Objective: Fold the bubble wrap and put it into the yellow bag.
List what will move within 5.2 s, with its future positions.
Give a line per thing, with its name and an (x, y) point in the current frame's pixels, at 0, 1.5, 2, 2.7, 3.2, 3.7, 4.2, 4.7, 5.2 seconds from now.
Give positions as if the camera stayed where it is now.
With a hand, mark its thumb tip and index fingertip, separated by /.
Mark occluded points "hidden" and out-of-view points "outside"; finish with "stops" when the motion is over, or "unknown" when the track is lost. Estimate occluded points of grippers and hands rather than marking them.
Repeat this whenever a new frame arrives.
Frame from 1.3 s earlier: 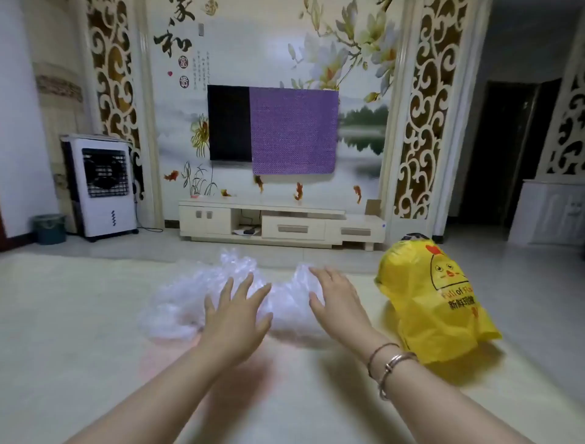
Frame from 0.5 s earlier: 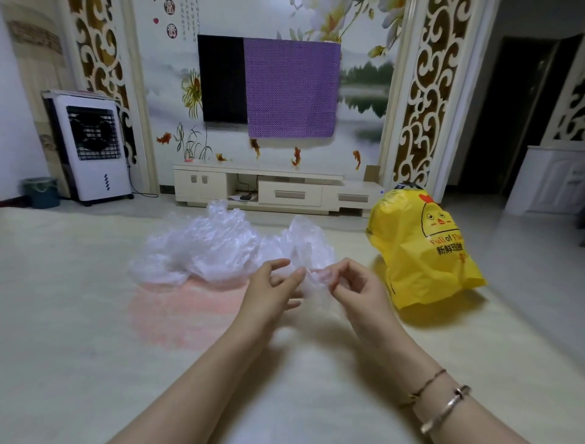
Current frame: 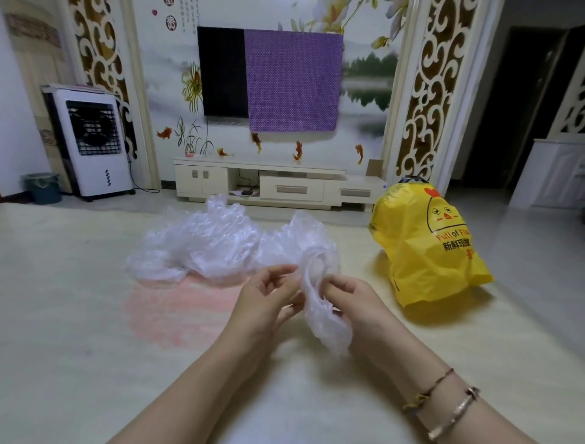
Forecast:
translucent plastic wrap piece: (322, 300) (300, 305) (305, 326) (313, 329) (312, 333) (307, 312) (305, 320) (299, 343) (286, 317)
left hand: (303, 277)/(300, 269) (264, 266)/(254, 280) (267, 295)/(241, 291) (311, 350)/(295, 288) (309, 371)/(294, 321) (267, 304)/(267, 317) (257, 306)/(258, 289) (321, 316)/(319, 291) (273, 299)/(266, 271)
right hand: (315, 293)/(311, 301) (338, 279)/(334, 285) (349, 279)/(356, 273) (329, 350)/(330, 296) (347, 348)/(330, 310) (340, 301)/(351, 319) (337, 302)/(351, 299) (331, 285)/(333, 293) (296, 339)/(288, 289)

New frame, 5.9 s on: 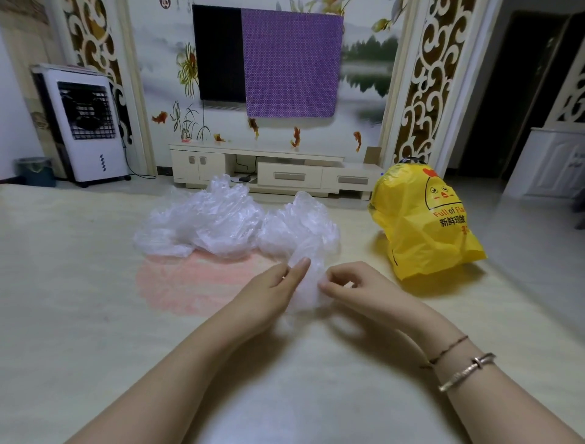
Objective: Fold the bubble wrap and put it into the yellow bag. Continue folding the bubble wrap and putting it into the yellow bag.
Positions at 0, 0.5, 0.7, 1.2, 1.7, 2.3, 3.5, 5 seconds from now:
yellow bag with chick print: (422, 220) (422, 220) (422, 220) (422, 220) (422, 220) (422, 220) (388, 230) (416, 235)
translucent plastic wrap piece: (306, 286) (305, 280) (301, 287) (302, 290) (306, 280) (304, 292) (306, 203) hidden
left hand: (307, 260)/(300, 289) (295, 279)/(282, 263) (292, 286)/(277, 263) (283, 280)/(276, 259) (292, 280)/(293, 286) (293, 276)/(283, 263) (316, 206)/(316, 201) (398, 232)/(402, 238)
right hand: (317, 283)/(330, 299) (314, 275)/(330, 273) (315, 288)/(306, 282) (307, 314)/(301, 293) (308, 292)/(317, 281) (316, 289)/(323, 288) (381, 179)/(393, 188) (452, 240)/(443, 229)

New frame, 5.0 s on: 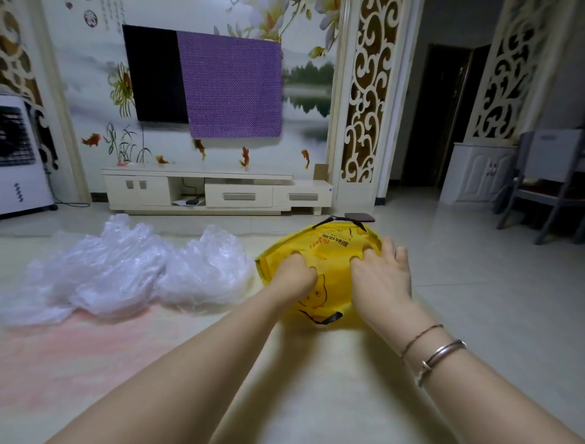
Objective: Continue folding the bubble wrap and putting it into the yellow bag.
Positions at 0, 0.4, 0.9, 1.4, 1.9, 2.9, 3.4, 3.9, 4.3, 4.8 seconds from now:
translucent plastic wrap piece: hidden hidden (204, 266) (205, 289) (206, 326) (203, 330) (188, 335) (223, 340) (198, 345) (186, 348)
left hand: (309, 266)/(311, 273) (202, 317)/(228, 314) (146, 317)/(163, 304) (187, 328)/(191, 297) (183, 343)/(186, 327) (158, 297)/(164, 294) (164, 313)/(157, 297) (154, 298)/(178, 304) (158, 308)/(158, 316) (137, 314)/(135, 331)
right hand: (356, 273)/(351, 260) (321, 329)/(320, 322) (214, 288)/(213, 263) (215, 315)/(214, 315) (220, 337)/(200, 336) (247, 294)/(239, 296) (189, 331)/(210, 330) (253, 284)/(239, 291) (236, 306)/(230, 322) (227, 309)/(247, 343)

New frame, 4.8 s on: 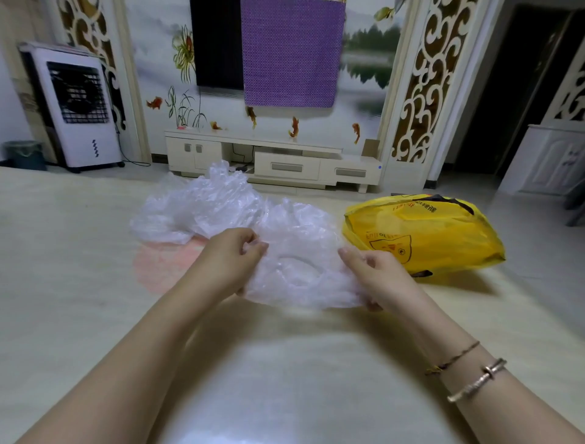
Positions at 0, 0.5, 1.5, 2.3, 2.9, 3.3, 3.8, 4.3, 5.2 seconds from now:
translucent plastic wrap piece: (303, 272) (313, 264) (322, 312) (311, 294) (318, 306) (288, 266) (310, 288) (315, 285) (320, 281)
left hand: (263, 238)/(260, 253) (278, 240)/(291, 248) (317, 334)/(294, 300) (268, 280)/(265, 273) (341, 290)/(333, 270) (292, 247)/(280, 233) (286, 265)/(275, 238) (320, 276)/(301, 274) (332, 289)/(307, 260)
right hand: (339, 245)/(358, 275) (352, 234)/(353, 258) (344, 338)/(329, 294) (337, 275)/(354, 273) (351, 268)/(356, 269) (338, 267)/(347, 221) (329, 307)/(322, 304) (319, 275)/(332, 283) (330, 295)/(323, 295)

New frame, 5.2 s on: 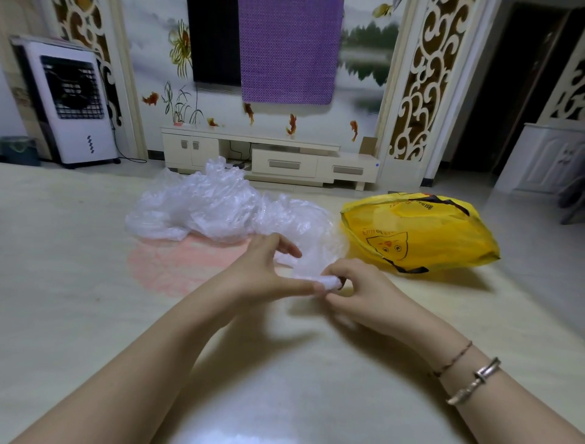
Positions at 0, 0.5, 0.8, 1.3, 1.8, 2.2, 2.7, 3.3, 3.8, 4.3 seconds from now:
translucent plastic wrap piece: hidden hidden hidden (317, 255) (317, 267) (319, 279) (311, 264) (347, 262) (345, 287) (325, 273)
left hand: (328, 285)/(304, 256) (291, 283)/(292, 281) (295, 268)/(296, 261) (297, 261)/(301, 247) (291, 271)/(297, 265) (316, 281)/(310, 261) (309, 255)/(309, 255) (294, 257)/(295, 269) (319, 256)/(318, 253) (269, 234)/(277, 243)
right hand: (327, 292)/(319, 292) (317, 277)/(327, 268) (338, 285)/(332, 282) (385, 228)/(369, 212) (384, 239)/(365, 224) (340, 283)/(340, 272) (343, 251)/(346, 235) (389, 236)/(378, 239) (359, 231)/(341, 243) (368, 250)/(363, 258)

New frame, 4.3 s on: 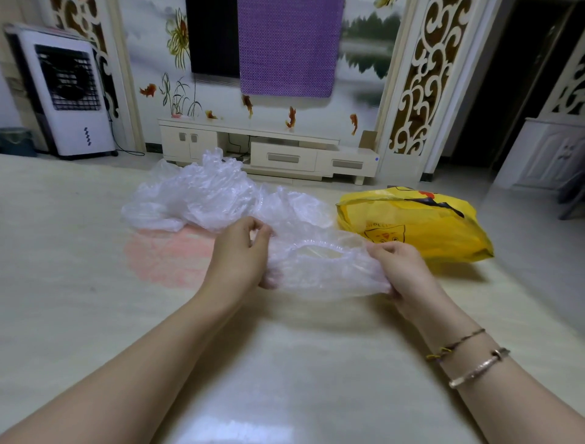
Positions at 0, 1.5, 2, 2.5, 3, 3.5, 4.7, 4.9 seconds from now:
translucent plastic wrap piece: (322, 264) (323, 281) (320, 275) (315, 278) (317, 299) (301, 280) (302, 273) (302, 273)
left hand: (265, 224)/(273, 234) (316, 312)/(304, 274) (284, 256)/(285, 266) (280, 260)/(276, 250) (334, 283)/(333, 256) (293, 261)/(283, 242) (291, 274)/(283, 253) (295, 272)/(280, 247)
right hand: (364, 241)/(360, 250) (362, 289)/(341, 273) (354, 259)/(366, 276) (348, 272)/(355, 274) (360, 256)/(345, 245) (320, 310)/(304, 266) (321, 276)/(311, 265) (306, 308)/(299, 275)

